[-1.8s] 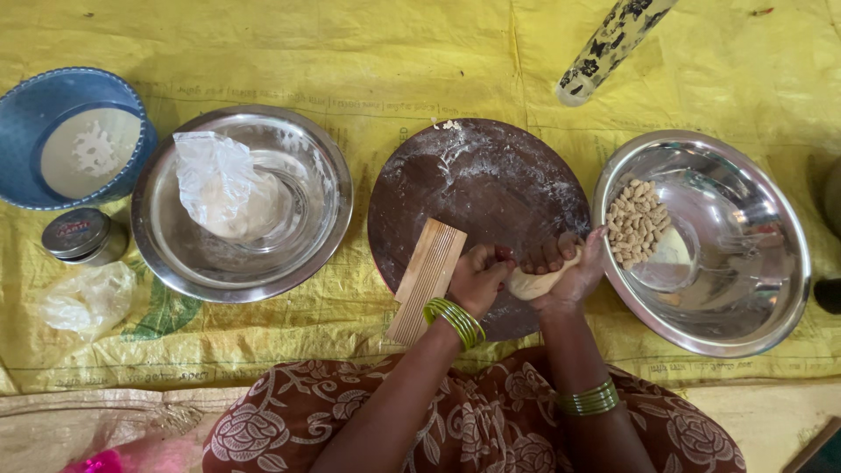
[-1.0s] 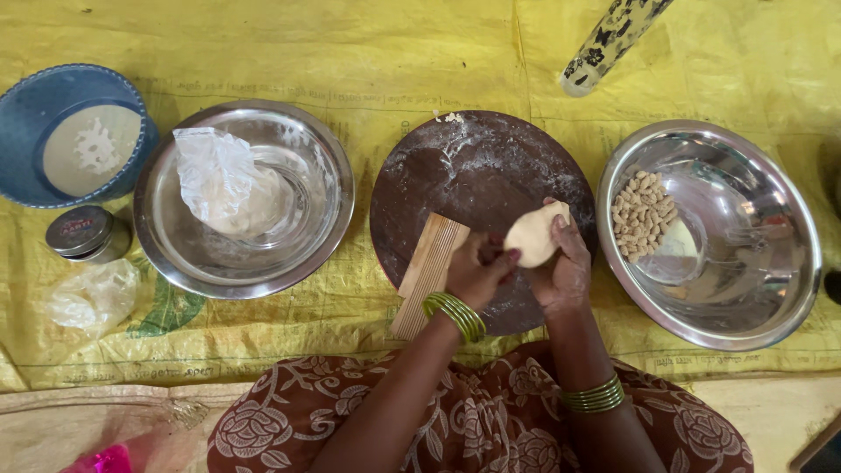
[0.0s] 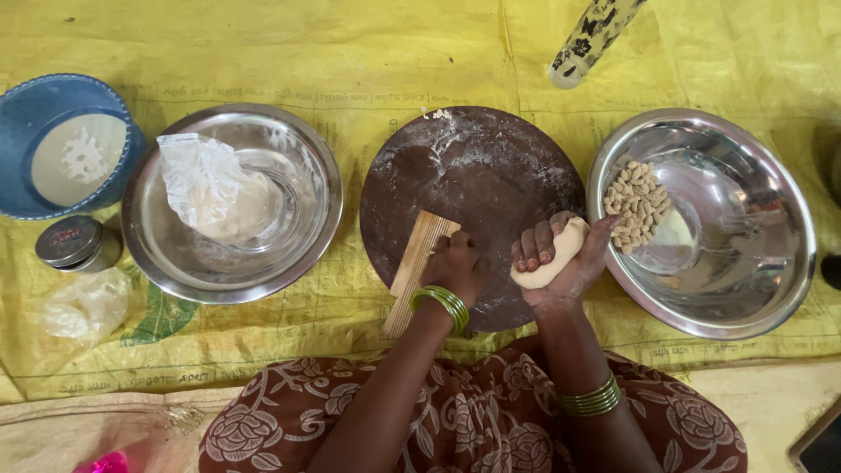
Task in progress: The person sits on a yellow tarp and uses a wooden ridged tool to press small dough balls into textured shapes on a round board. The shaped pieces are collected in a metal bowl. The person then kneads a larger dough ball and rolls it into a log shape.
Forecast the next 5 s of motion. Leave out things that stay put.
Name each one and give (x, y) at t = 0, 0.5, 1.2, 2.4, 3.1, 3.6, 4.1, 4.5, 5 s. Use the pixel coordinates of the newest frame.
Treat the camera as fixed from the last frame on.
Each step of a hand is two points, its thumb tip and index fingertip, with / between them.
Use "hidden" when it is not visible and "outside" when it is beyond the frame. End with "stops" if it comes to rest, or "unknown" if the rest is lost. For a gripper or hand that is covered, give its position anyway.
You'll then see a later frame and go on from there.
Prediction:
hand-sized piece of dough: (552, 256) (553, 256) (513, 220) (528, 254) (506, 226) (525, 250) (527, 267) (502, 225) (513, 245)
wooden ridged tool: (419, 272) (424, 263) (382, 218) stops
left hand: (485, 262)/(463, 244) (426, 296)/(414, 237) (501, 260)/(487, 252) (478, 247)/(478, 240) (500, 236)/(487, 246) (513, 246)/(511, 263) (515, 257)/(505, 247) (482, 221)/(493, 230) (504, 237)/(494, 260)
right hand: (623, 222)/(558, 236) (619, 217)/(559, 232) (533, 214)/(532, 193) (586, 211)/(534, 239) (521, 208)/(513, 195) (540, 208)/(536, 206) (587, 207)/(563, 236) (534, 209)/(521, 191) (541, 205)/(514, 204)

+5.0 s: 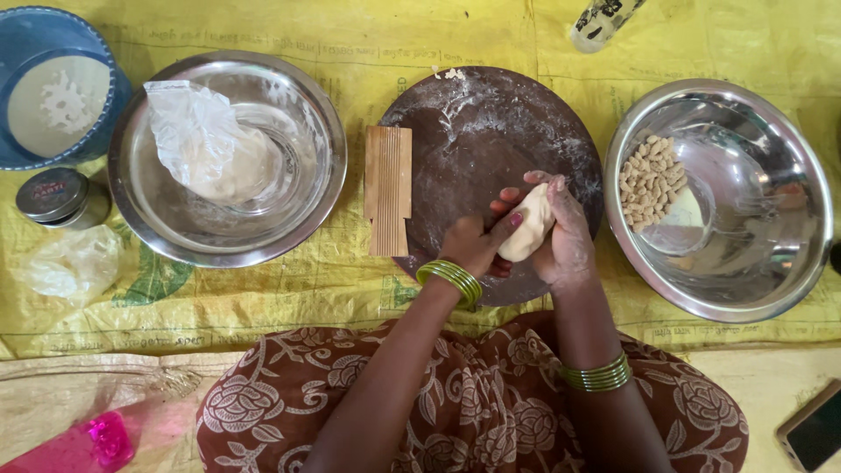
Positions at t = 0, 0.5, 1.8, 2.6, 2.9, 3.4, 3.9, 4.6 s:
hand-sized piece of dough: (527, 223) (564, 235) (555, 219) (548, 208) (551, 213) (556, 228) (514, 238) (462, 250)
left hand: (518, 215)/(504, 239) (536, 235)/(516, 241) (474, 185)/(481, 207) (470, 184)/(478, 205) (469, 183)/(477, 204) (471, 183)/(475, 207) (459, 198)/(479, 170) (423, 190)/(412, 175)
right hand: (562, 182)/(531, 180) (626, 186)/(582, 210) (616, 184)/(559, 190) (552, 183)/(554, 175) (544, 189)/(559, 173) (606, 179)/(571, 203) (501, 216)/(491, 180) (444, 254)/(452, 223)

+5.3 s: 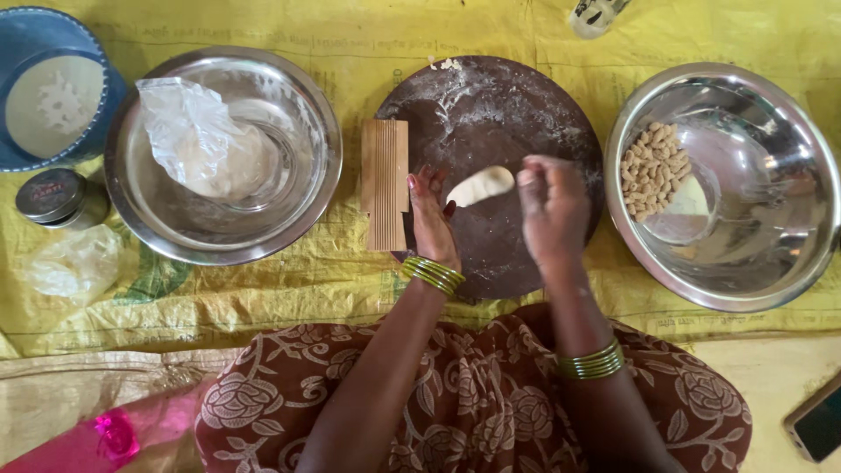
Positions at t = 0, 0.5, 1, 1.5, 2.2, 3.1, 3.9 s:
hand-sized piece of dough: (480, 187) (461, 190) (478, 214) (452, 216) hidden (529, 223) (479, 179)
left hand: (407, 177)/(423, 165) (397, 173)/(420, 158) (399, 180)/(425, 173) (450, 191)/(431, 179) (414, 173)/(454, 188) (454, 213)/(511, 199) (363, 184)/(397, 154)
right hand: (527, 165)/(531, 158) (477, 199)/(456, 173) (482, 227)/(498, 198) (460, 241)/(473, 219) (449, 263)/(431, 206) (568, 172)/(543, 156) (463, 169)/(483, 137)

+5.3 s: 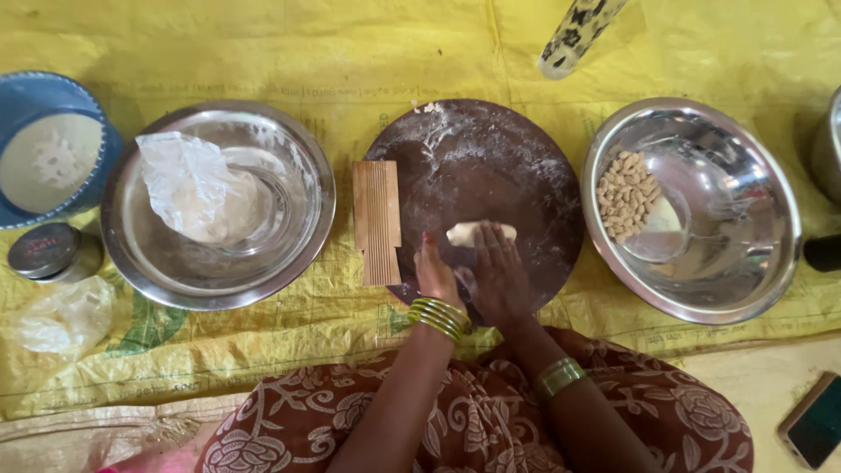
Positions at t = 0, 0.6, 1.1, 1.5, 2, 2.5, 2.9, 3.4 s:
hand-sized piece of dough: (481, 234) (477, 152) (467, 204) (487, 223) (484, 155) (487, 184) (482, 238) (486, 197)
left hand: (423, 230)/(428, 241) (433, 214)/(427, 224) (429, 223)/(446, 231) (425, 224)/(436, 236) (435, 217)/(436, 227) (435, 218)/(429, 230) (415, 233)/(425, 239) (428, 226)/(428, 237)
right hand: (462, 266)/(482, 225) (492, 80)/(515, 68) (455, 209)/(462, 178) (456, 251)/(473, 213) (444, 96)/(478, 68) (453, 174)/(475, 144) (447, 265)/(466, 230) (442, 178)/(463, 153)

